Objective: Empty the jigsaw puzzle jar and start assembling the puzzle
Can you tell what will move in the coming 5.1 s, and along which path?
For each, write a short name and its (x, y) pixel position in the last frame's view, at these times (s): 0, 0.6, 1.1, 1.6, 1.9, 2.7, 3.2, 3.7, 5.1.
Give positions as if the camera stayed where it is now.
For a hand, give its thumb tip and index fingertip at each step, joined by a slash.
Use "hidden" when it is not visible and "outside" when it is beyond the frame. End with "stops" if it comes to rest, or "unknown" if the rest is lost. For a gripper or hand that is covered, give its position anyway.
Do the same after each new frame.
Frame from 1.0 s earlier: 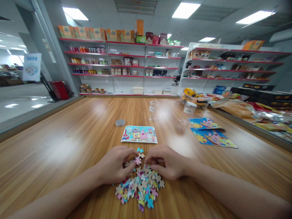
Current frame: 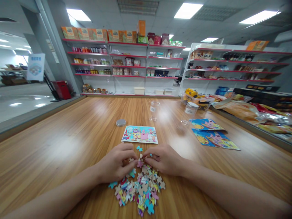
left hand: (136, 162)/(138, 164) (136, 166)/(134, 159) (135, 151)/(131, 152) (134, 160)/(140, 157) (136, 158)/(139, 156) (136, 161)/(142, 157) (136, 162)/(139, 158) (137, 161)/(140, 159) (132, 162)/(143, 169)
right hand: (146, 160)/(141, 159) (148, 153)/(149, 156) (145, 164)/(141, 166) (147, 165)/(142, 167) (146, 168)/(140, 169) (145, 169)/(142, 167) (146, 169)/(143, 167) (145, 169)/(146, 165) (146, 165)/(141, 162)

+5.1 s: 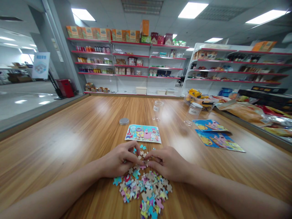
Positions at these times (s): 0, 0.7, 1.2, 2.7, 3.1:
left hand: (136, 161)/(147, 168) (135, 157)/(147, 158) (138, 163)/(143, 161) (139, 156)/(144, 155) (139, 153)/(138, 154)
right hand: (149, 164)/(144, 161) (151, 155)/(150, 158) (150, 161)/(145, 162) (145, 170)/(144, 169) (145, 168)/(144, 164)

